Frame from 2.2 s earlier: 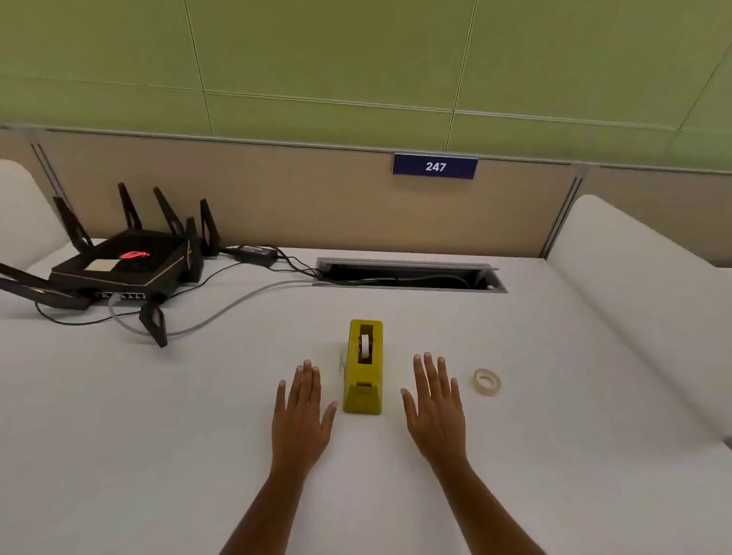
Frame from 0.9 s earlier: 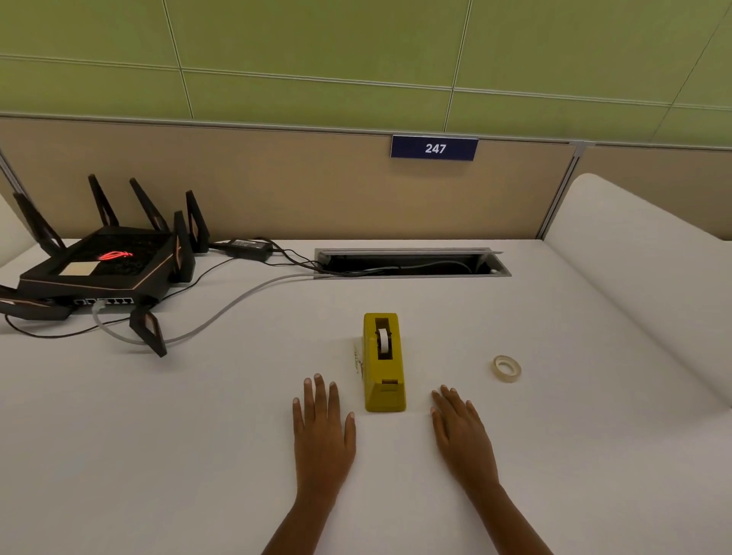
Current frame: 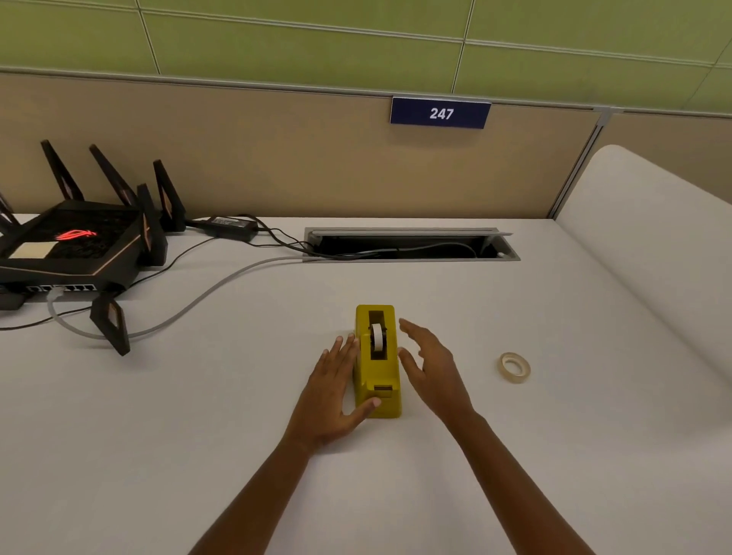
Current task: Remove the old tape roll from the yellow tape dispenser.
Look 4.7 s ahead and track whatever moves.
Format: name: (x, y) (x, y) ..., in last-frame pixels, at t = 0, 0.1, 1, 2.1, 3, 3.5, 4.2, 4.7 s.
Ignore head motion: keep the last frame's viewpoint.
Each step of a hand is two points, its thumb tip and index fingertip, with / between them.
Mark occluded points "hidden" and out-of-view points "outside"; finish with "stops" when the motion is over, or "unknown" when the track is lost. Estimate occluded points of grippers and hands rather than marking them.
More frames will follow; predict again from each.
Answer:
white tape roll: (377, 336) (377, 336) (377, 330) (376, 327) (384, 329) (382, 338) (365, 348) (313, 363)
black tape spindle: hidden hidden (384, 331) (383, 330) (391, 333) (392, 343) (380, 347) (388, 351)
left hand: (383, 400)/(359, 337) (384, 397)/(360, 335) (385, 399)/(362, 335) (387, 398)/(363, 334) (382, 395)/(364, 337) (378, 332)/(375, 314) (356, 336)/(378, 337) (319, 359)/(299, 326)
right hand: (399, 348)/(401, 317) (388, 344)/(389, 311) (376, 334)/(377, 306) (376, 336)/(374, 305) (384, 341)/(386, 313) (379, 349)/(379, 317) (373, 353)/(375, 330) (383, 354)/(385, 336)

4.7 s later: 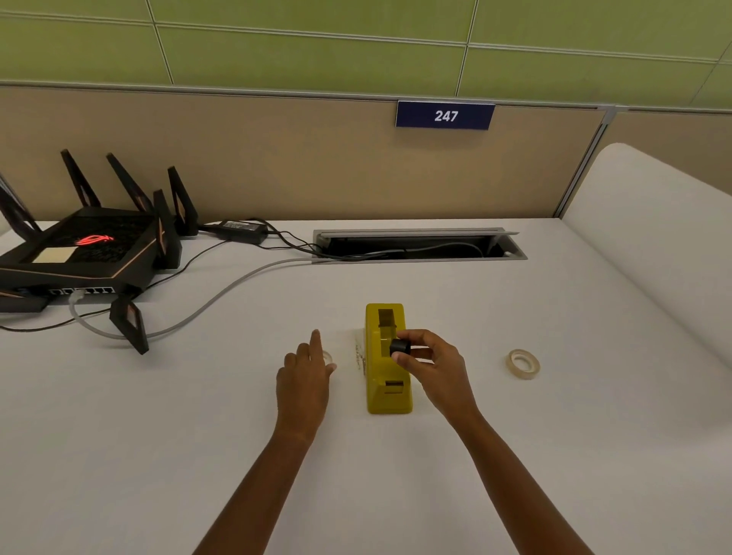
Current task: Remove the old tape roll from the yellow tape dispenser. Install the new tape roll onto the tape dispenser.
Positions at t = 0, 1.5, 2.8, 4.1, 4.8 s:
white tape roll: (326, 359) (315, 373) stops
beige tape roll: (523, 364) hidden (417, 337) (409, 334) (406, 332)
left hand: (331, 356)/(311, 325) (398, 354)/(401, 334) (399, 342)/(393, 328) (407, 343)/(399, 329) (405, 344)/(392, 317)
right hand: (394, 351)/(396, 333) (503, 364)/(507, 352) (424, 337)/(412, 336) (416, 333)/(406, 312) (397, 333)/(400, 317)

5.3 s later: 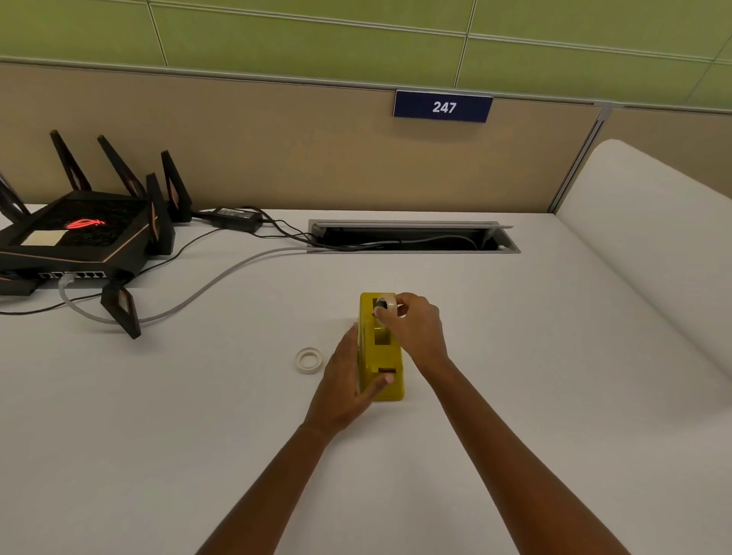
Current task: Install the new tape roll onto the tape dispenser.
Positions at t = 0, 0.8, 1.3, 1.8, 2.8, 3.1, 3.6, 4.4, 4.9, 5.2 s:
beige tape roll: (388, 306) (383, 308) (383, 312) (384, 320) stops
black tape spindle: (382, 304) (377, 309) (377, 315) (377, 320) stops
left hand: (401, 373)/(366, 319) (394, 376)/(365, 325) (393, 377)/(364, 327) (395, 376)/(365, 327) (393, 376)/(365, 328) (394, 376)/(366, 327) (394, 376)/(364, 329) (382, 369)/(363, 331) (389, 324)/(377, 297) (386, 327)/(379, 303)
right hand: (379, 304)/(385, 303) (377, 306)/(392, 288) (371, 310)/(384, 293) (376, 321)/(383, 304) (383, 324)/(382, 299) (381, 323)/(380, 308) (380, 331)/(380, 302) (387, 316)/(382, 306) (388, 322)/(386, 312) (397, 314)/(388, 317)

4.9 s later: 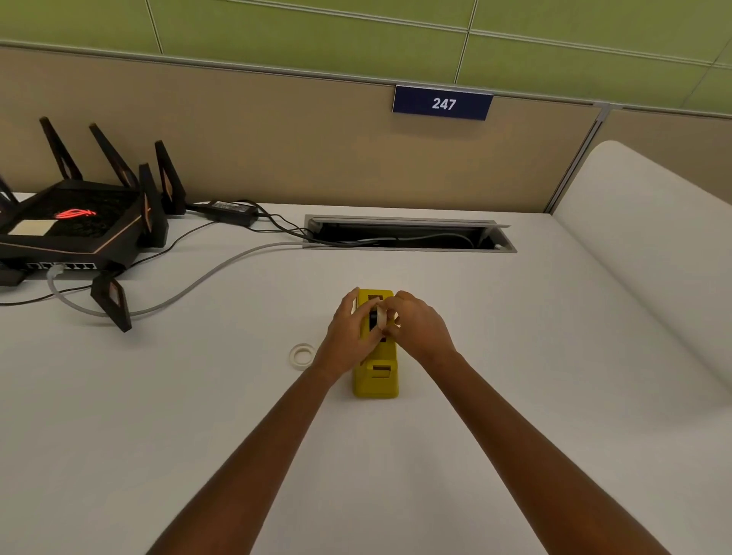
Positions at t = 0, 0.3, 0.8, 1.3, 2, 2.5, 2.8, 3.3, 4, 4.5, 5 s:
right hand: (383, 319)/(381, 309) (393, 311)/(383, 314) (389, 303)/(386, 306) (388, 302)/(388, 304) (378, 309)/(386, 298) (383, 317)/(384, 307) (378, 308)/(383, 299) (375, 310)/(382, 302) (383, 303)/(383, 302) (380, 305)/(384, 299) (377, 311)/(382, 293)

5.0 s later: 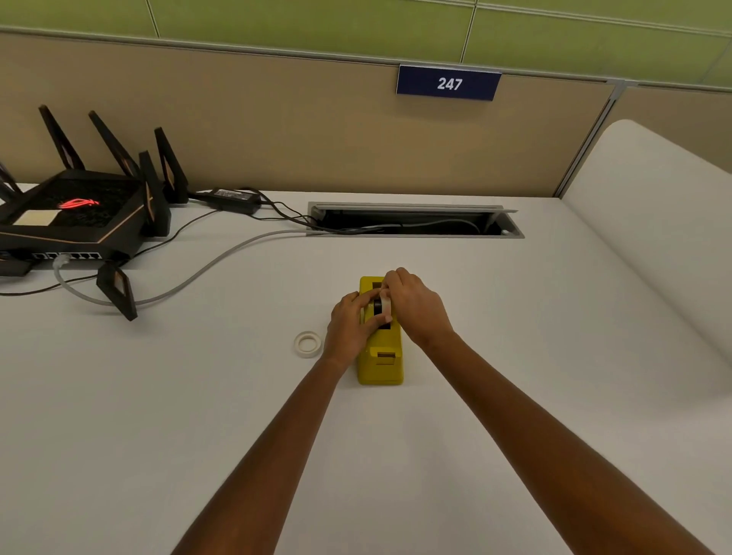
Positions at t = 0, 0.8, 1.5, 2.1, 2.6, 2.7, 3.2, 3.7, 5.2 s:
left hand: (390, 311)/(374, 288) (389, 311)/(375, 287) (389, 311)/(374, 286) (390, 312)/(375, 287) (390, 312)/(374, 287) (389, 311)/(374, 285) (388, 312)/(373, 285) (389, 313)/(377, 284) (401, 370)/(369, 317)
right hand: (382, 298)/(387, 280) (388, 290)/(391, 284) (384, 283)/(388, 281) (381, 288)/(384, 292) (380, 289)/(385, 280) (380, 282)/(386, 282) (384, 275)/(384, 290) (387, 280)/(388, 286) (387, 310)/(386, 313)

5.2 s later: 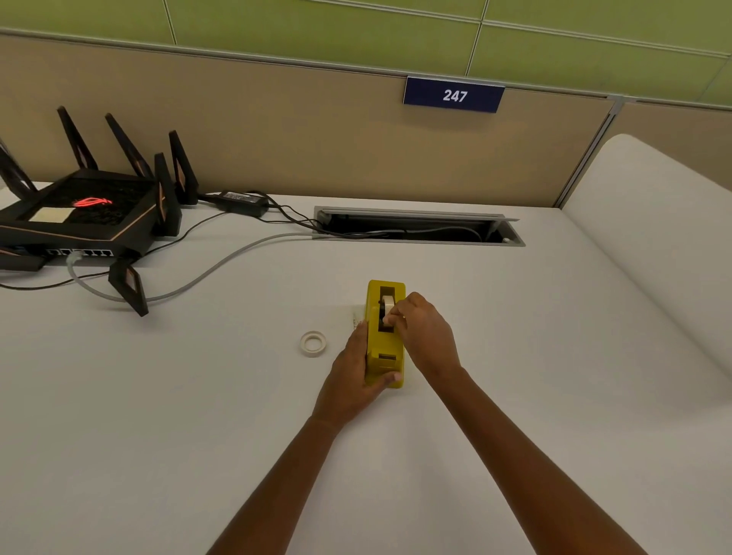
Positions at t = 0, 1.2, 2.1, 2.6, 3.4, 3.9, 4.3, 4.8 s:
left hand: (405, 370)/(374, 318) (405, 367)/(372, 321) (399, 366)/(370, 323) (400, 367)/(370, 322) (397, 374)/(375, 322) (392, 382)/(367, 330) (365, 377)/(355, 338) (356, 359)/(344, 329)
right hand: (392, 312)/(391, 314) (395, 344)/(396, 346) (388, 373)/(392, 372) (385, 385)/(391, 384) (383, 390)/(386, 392) (384, 390)/(386, 386) (416, 371)/(415, 373) (424, 353)/(432, 330)

